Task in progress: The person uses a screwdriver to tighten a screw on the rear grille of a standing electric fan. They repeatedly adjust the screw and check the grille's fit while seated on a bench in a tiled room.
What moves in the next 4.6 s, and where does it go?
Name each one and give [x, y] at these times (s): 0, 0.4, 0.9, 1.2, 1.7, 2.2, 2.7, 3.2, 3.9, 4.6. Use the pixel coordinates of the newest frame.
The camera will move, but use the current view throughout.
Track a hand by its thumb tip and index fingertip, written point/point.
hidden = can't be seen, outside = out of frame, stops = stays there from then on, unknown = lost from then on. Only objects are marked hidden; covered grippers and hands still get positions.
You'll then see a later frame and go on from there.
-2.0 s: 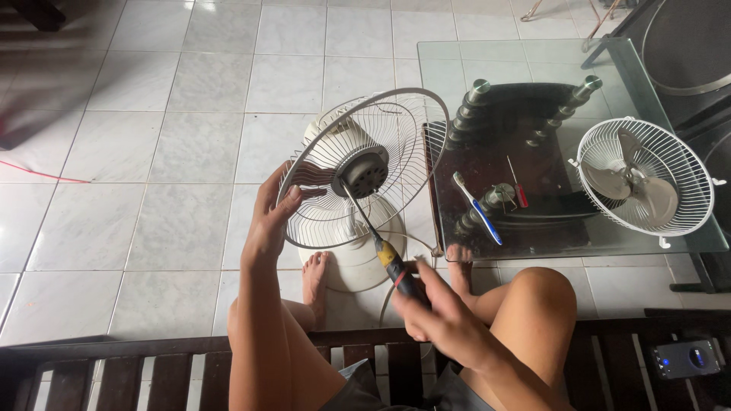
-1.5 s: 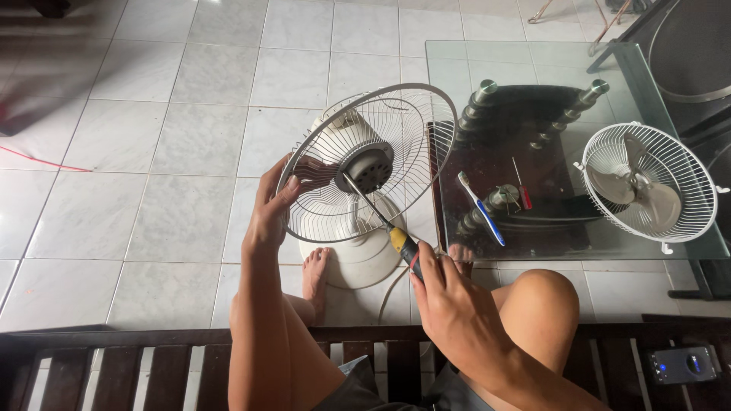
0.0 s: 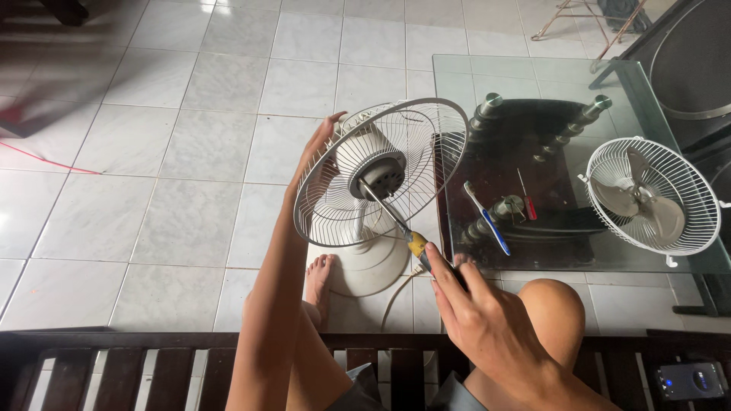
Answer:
black and yellow screwdriver: [417, 243] [420, 243] [420, 244] [417, 243] [416, 244] [411, 241] [410, 241] [461, 257] [432, 241] [420, 246]
left hand: [327, 120]/[346, 119] [334, 120]/[352, 141] [330, 121]/[348, 140] [328, 122]/[347, 140] [322, 130]/[341, 144] [317, 129]/[337, 136] [314, 131]/[333, 132] [254, 118]/[291, 110] [232, 117]/[252, 100] [429, 258]/[431, 253]
right hand: [436, 287]/[433, 246] [444, 288]/[438, 248] [442, 287]/[435, 247] [449, 286]/[433, 248] [435, 282]/[430, 243] [428, 280]/[425, 241] [426, 274]/[423, 233] [474, 293]/[475, 252] [448, 280]/[447, 244] [444, 298]/[461, 263]

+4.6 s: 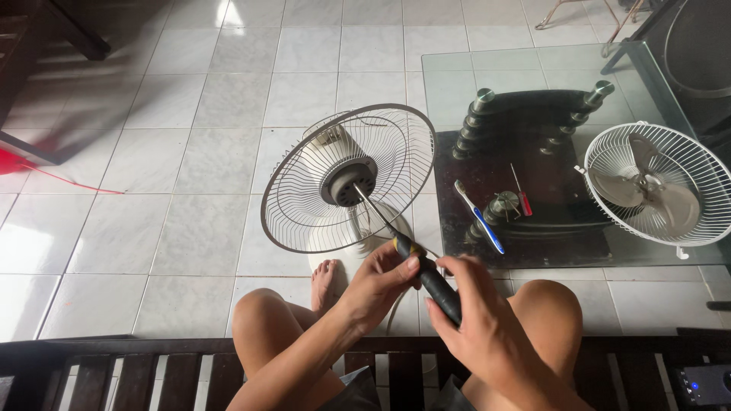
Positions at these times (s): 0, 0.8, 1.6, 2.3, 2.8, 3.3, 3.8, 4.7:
left hand: [417, 260]/[422, 254] [412, 257]/[421, 248] [408, 249]/[422, 238] [399, 241]/[418, 239] [388, 228]/[417, 238] [395, 236]/[412, 238] [402, 242]/[416, 241] [400, 241]/[415, 232]
right hand: [431, 300]/[445, 263] [439, 303]/[452, 278] [444, 315]/[473, 282] [438, 322]/[464, 289] [443, 314]/[462, 290] [436, 320]/[468, 287] [441, 314]/[462, 290] [431, 314]/[466, 284]

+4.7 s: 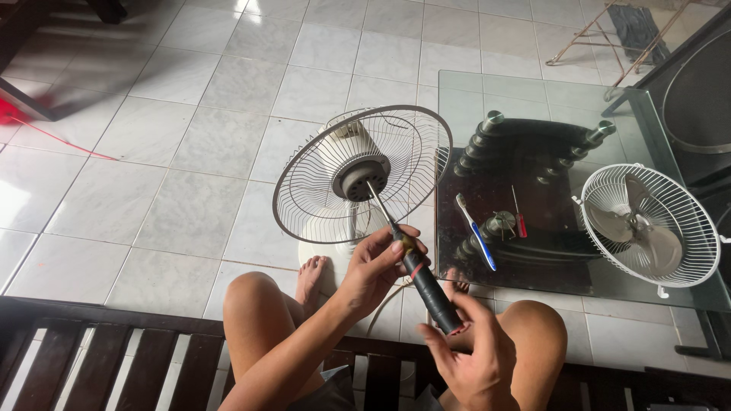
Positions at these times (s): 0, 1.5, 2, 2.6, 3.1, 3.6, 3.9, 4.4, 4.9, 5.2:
black and yellow screwdriver: [410, 251] [409, 268] stops
left hand: [398, 244]/[413, 237] [397, 267]/[416, 259] [403, 254]/[410, 253] [402, 257]/[410, 259] [401, 257]/[412, 260] [398, 257]/[409, 262] [401, 258]/[412, 258] [400, 256]/[410, 260] stops
right hand: [419, 320]/[457, 295] [433, 329]/[454, 318] [422, 327]/[451, 304] [425, 325]/[449, 307] [420, 330]/[447, 309] [426, 325]/[447, 305] [421, 328]/[447, 303] [428, 322]/[444, 308] [425, 327]/[448, 306] [424, 326]/[448, 305]

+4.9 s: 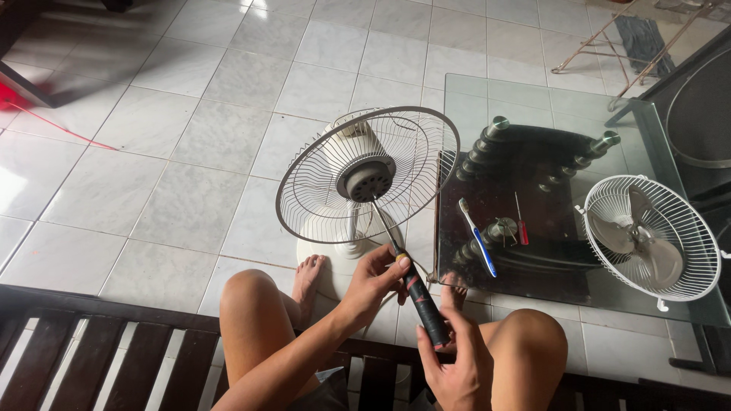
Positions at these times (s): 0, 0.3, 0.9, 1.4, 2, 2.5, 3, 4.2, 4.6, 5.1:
black and yellow screwdriver: [408, 269] [409, 269] [410, 270] [409, 270] [409, 270] [411, 272] [505, 253] [547, 241] stops
left hand: [405, 258]/[408, 267] [405, 258]/[408, 267] [398, 254]/[410, 265] [407, 259]/[409, 265] [407, 261]/[410, 267] [409, 266]/[412, 269] [420, 284]/[426, 259] [411, 277]/[414, 271] [351, 247]/[333, 240] [297, 219]/[262, 175]
right hand: [423, 331]/[447, 312] [421, 330]/[447, 310] [424, 331]/[443, 316] [424, 332]/[445, 308] [423, 334]/[447, 309] [428, 333]/[443, 310] [505, 298]/[520, 295] [526, 237]/[540, 223] [444, 242]/[462, 211] [427, 207]/[426, 212]

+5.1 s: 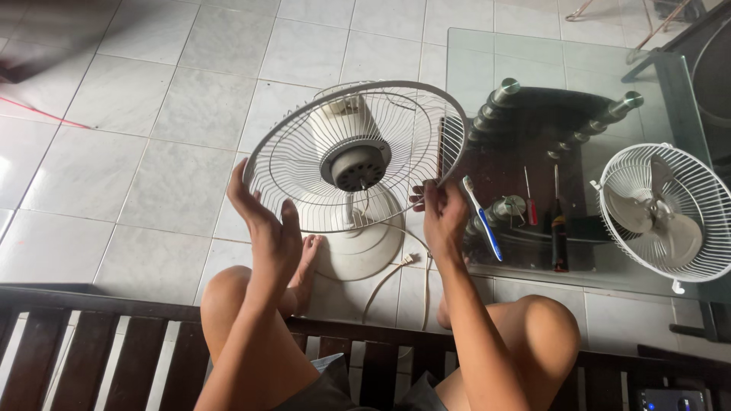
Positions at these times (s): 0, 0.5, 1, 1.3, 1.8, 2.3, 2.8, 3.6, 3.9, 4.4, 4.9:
white standing fan with rear wire grille: [356, 166] [353, 167] [357, 153] [356, 149] [358, 146] [363, 155] [366, 156] [353, 137] stops
left hand: [287, 205]/[244, 161] [235, 176]/[259, 145] [234, 146]/[289, 145] [234, 141]/[289, 143] [238, 137]/[292, 138] [254, 169]/[295, 152] [264, 182]/[297, 159] [228, 123]/[285, 132] [233, 132]/[288, 135] stops
right hand: [428, 184]/[427, 189] [446, 187]/[431, 176] [472, 133]/[429, 135] [473, 132]/[428, 133] [470, 135]/[429, 131] [470, 137]/[430, 130] [468, 132]/[426, 127] [464, 127]/[423, 130] stops

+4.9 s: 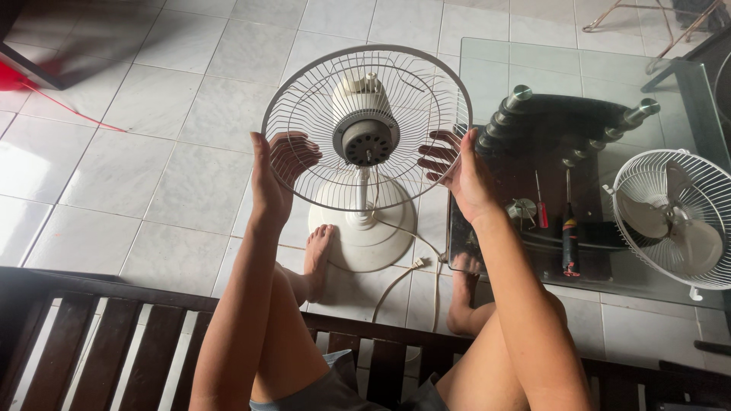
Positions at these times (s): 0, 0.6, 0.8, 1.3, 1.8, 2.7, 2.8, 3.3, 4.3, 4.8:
white standing fan with rear wire grille: [367, 140] [362, 145] [362, 145] [362, 145] [362, 145] [364, 143] [365, 143] [368, 136] [387, 112] [395, 100]
small metal screw: hidden hidden hidden hidden hidden hidden hidden [523, 154] [400, 141] [415, 128]
left hand: [251, 134]/[302, 139] [219, 148]/[273, 136] [212, 152]/[259, 141] [242, 149]/[291, 142] [258, 162]/[308, 158] [344, 190]/[339, 178] [346, 190]/[345, 179] [350, 191]/[350, 178] [367, 178]/[366, 165] [375, 172]/[372, 157]
right hand: [475, 132]/[434, 136] [502, 150]/[494, 150] [518, 182]/[521, 181] [511, 197]/[513, 192] [523, 193]/[521, 190] [520, 196]/[516, 188] [519, 193]/[518, 182] [521, 156]/[525, 155] [402, 152]/[405, 145] [415, 133]/[417, 133]

